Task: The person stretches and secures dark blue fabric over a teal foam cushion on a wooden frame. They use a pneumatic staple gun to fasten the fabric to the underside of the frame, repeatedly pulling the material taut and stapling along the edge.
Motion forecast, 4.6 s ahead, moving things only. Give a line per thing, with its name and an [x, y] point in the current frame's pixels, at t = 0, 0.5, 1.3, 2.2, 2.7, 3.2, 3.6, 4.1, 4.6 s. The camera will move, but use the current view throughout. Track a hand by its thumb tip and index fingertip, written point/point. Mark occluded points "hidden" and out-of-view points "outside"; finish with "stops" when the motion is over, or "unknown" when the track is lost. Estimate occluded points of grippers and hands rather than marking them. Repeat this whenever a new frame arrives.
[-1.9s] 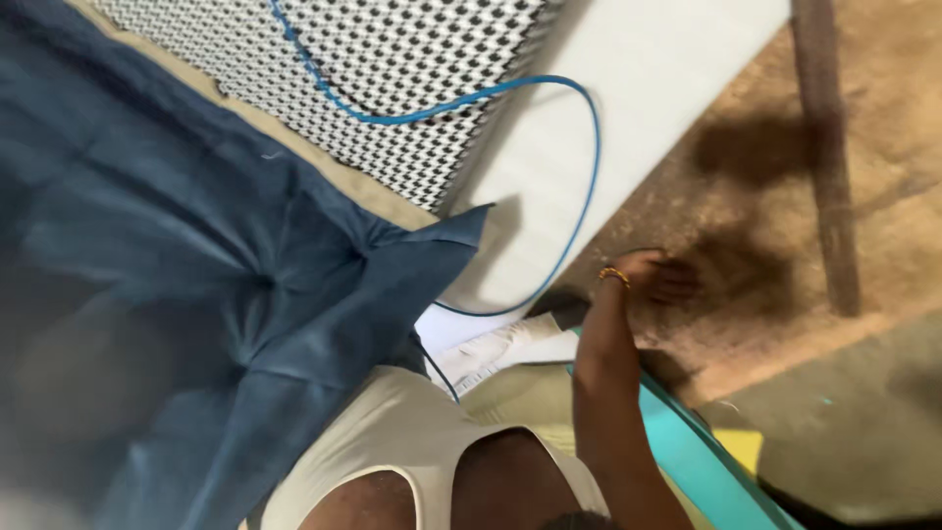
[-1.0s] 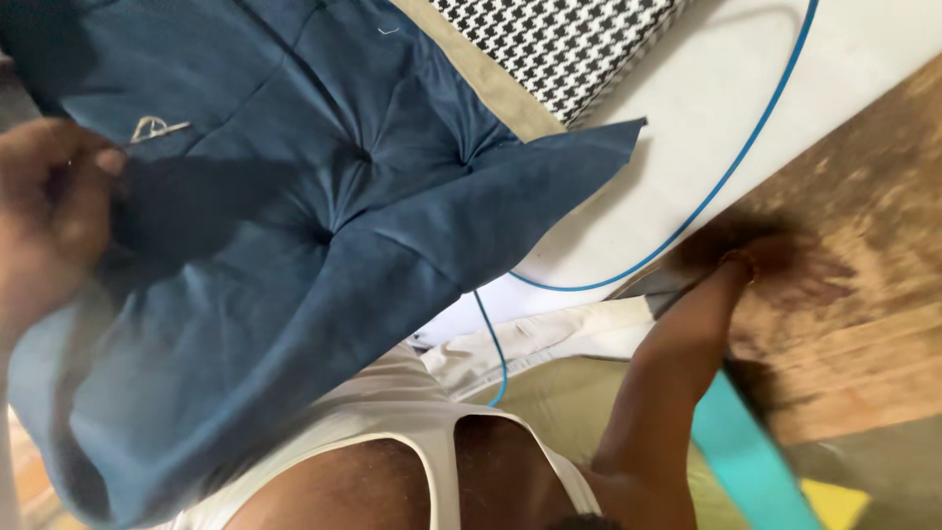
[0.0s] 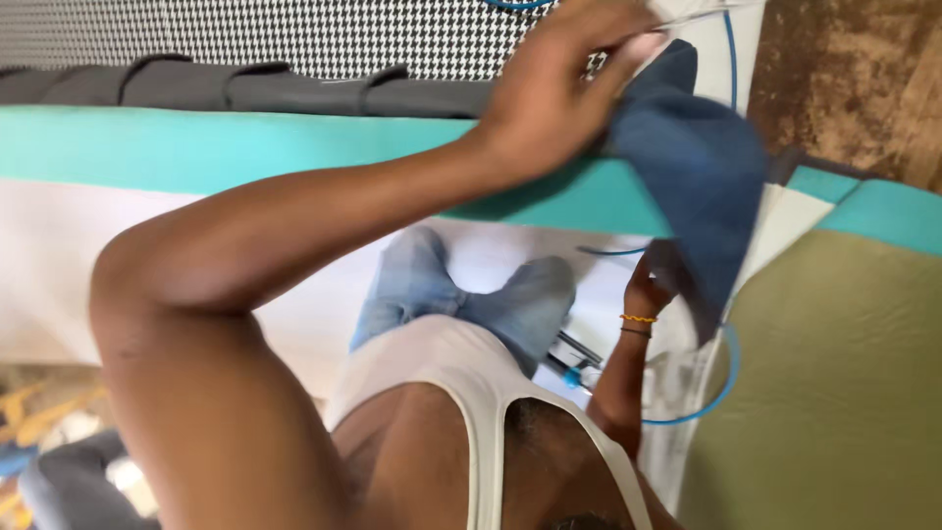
long metal needle: [684, 19] [319, 302] [356, 323] [443, 305] [425, 267] [409, 306] [415, 302] [470, 267] [465, 281]
thin tufting thread: hidden hidden hidden [478, 276] [486, 267] [475, 263] [467, 259] [479, 271] [463, 264]
left hand: [660, 39]/[664, 15] [293, 313]/[290, 279] [344, 326]/[347, 323] [434, 286]/[434, 282] [413, 264]/[419, 253] [424, 300]/[420, 274] [407, 247]/[424, 254] [450, 271]/[466, 267] [447, 277]/[449, 275]
right hand: [656, 243]/[654, 238] [452, 238]/[457, 228] [463, 189]/[470, 180] [472, 284]/[466, 275] [483, 265]/[478, 260] [463, 274]/[460, 268] [459, 271]/[458, 264] [473, 294]/[477, 287] [476, 260]/[474, 254]

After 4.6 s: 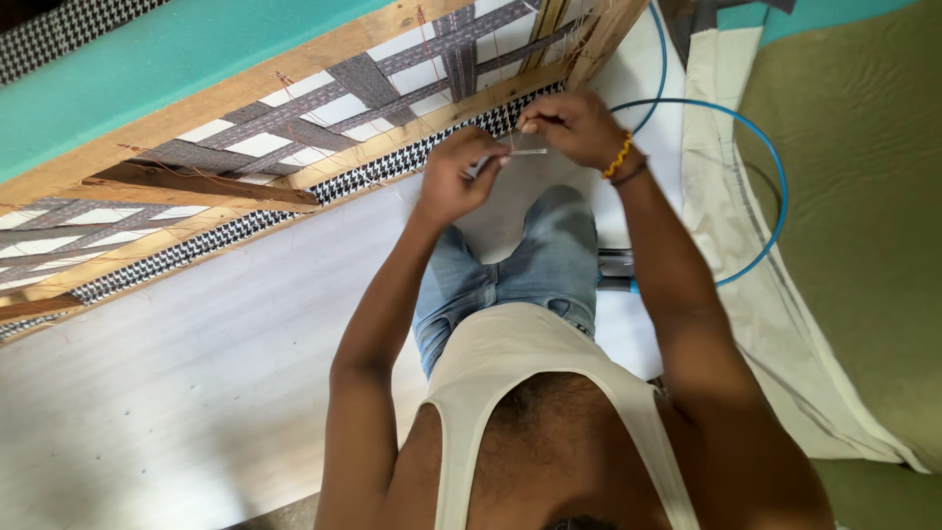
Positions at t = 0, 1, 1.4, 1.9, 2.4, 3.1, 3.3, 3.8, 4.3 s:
long metal needle: [523, 152] [520, 133] [523, 144] [528, 85] [545, 76] [577, 60] [587, 54] [581, 58] hidden
thin tufting thread: [512, 138] [499, 134] [516, 114] [515, 126] [545, 87] hidden hidden hidden hidden
left hand: [502, 161]/[504, 152] [491, 145]/[498, 126] [509, 158]/[507, 125] [498, 119]/[508, 99] [524, 106]/[521, 99] [534, 90]/[523, 91] [539, 89]/[530, 84] [543, 78]/[531, 78] [583, 74]/[567, 83]
right hand: [522, 131]/[517, 127] [475, 130]/[468, 132] [515, 84]/[517, 84] [524, 153]/[522, 152] [584, 76]/[584, 64] outside outside outside outside

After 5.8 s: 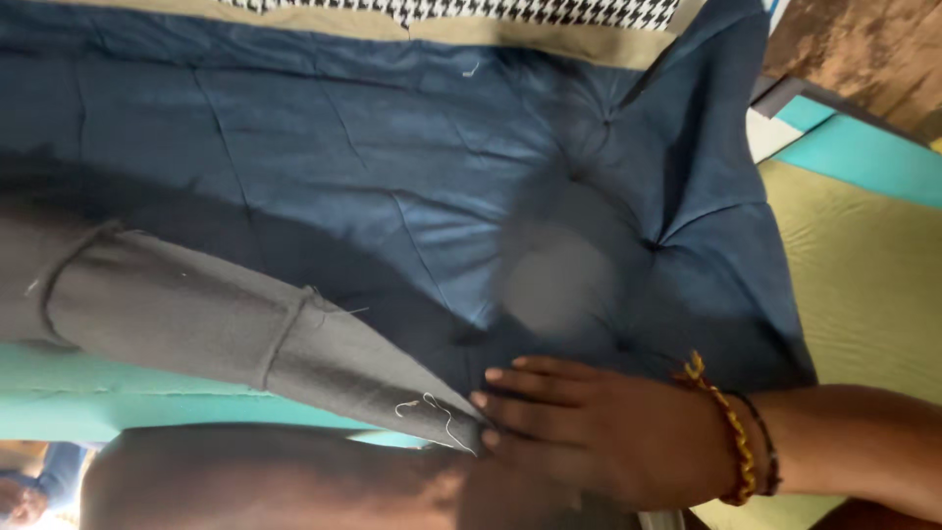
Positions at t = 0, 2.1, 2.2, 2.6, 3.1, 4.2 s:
dark blue fabric cover with grey backing: [412, 221] [521, 292] stops
long metal needle: hidden hidden hidden [535, 394] [601, 339] [605, 320]
blue pneumatic staple gun: hidden hidden hidden [553, 278] [557, 280] [515, 414]
thin tufting thread: hidden [554, 499] [552, 483] [551, 431] [549, 367] [542, 343]
left hand: [552, 492]/[551, 481] [536, 433]/[543, 422] [535, 418]/[548, 413] [532, 396]/[512, 401] [591, 336]/[579, 336] [587, 326]/[545, 310]

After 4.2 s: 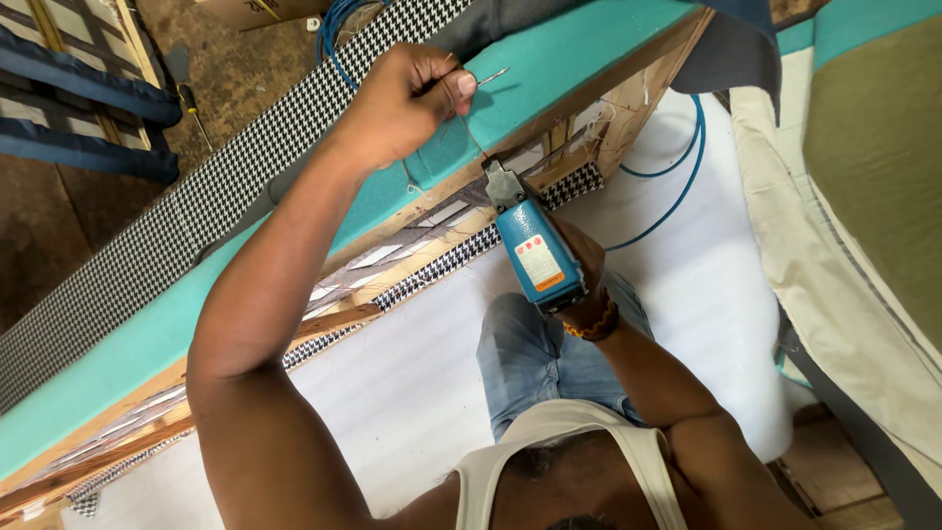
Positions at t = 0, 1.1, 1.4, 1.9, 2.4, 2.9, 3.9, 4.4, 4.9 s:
long metal needle: [490, 78] hidden hidden hidden [503, 149] hidden hidden [513, 330] hidden
blue pneumatic staple gun: [533, 243] [550, 234] [546, 237] [577, 239] [531, 234] [580, 248] [638, 264] [672, 273] [661, 282]
thin tufting thread: [474, 137] [498, 167] [495, 166] [495, 160] [489, 195] [495, 168] stops
left hand: [474, 85]/[457, 116] [495, 194]/[493, 186] [498, 203]/[492, 197] [481, 217]/[481, 187] [477, 188]/[471, 162] [495, 211]/[495, 182] [480, 236]/[478, 200] [492, 343]/[494, 335] [452, 369]/[451, 360]
right hand: [525, 264]/[541, 218] [541, 270]/[556, 218] [535, 277]/[552, 230] [569, 276]/[587, 236] [523, 264]/[543, 222] [565, 279]/[583, 239] [634, 300]/[659, 268] [636, 290]/[659, 261] [511, 293]/[507, 279]

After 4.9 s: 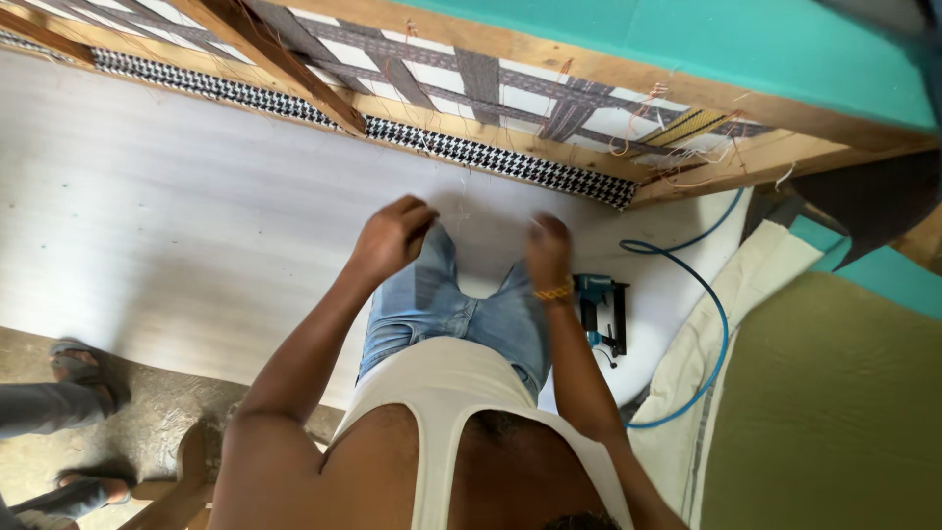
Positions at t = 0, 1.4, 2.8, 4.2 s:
thin tufting thread: hidden [475, 145] [461, 158] [475, 192]
left hand: [429, 223]/[434, 216] [454, 169]/[458, 164] [462, 165]/[462, 142] [468, 182]/[486, 169]
right hand: [525, 212]/[532, 199] [475, 131]/[483, 129] [441, 160]/[444, 164] [459, 203]/[460, 207]

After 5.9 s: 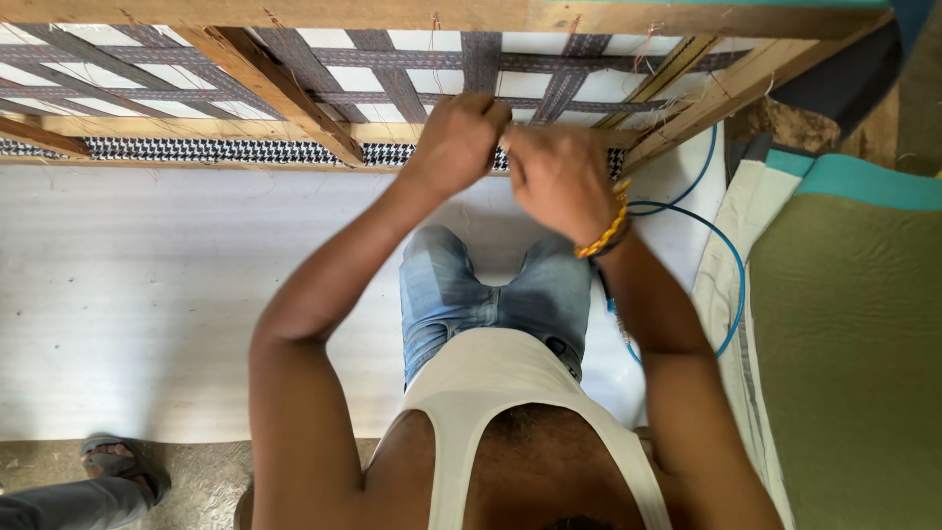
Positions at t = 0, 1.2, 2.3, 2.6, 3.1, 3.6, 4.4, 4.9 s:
dark blue fabric cover with grey backing: [854, 81] [854, 81] [469, 84] [465, 76] [463, 88] [462, 116] [442, 139] [448, 160]
left hand: [492, 140]/[498, 125] [509, 131]/[507, 141] [500, 153]/[498, 164] [506, 124]/[504, 130] [512, 121]/[514, 127] [518, 174]/[504, 179] [538, 50]/[536, 69] [535, 41]/[545, 51]
right hand: [513, 153]/[516, 148] outside [580, 13]/outside [572, 1]/outside [578, 4]/outside outside [513, 42]/[491, 12] [524, 138]/[493, 106]

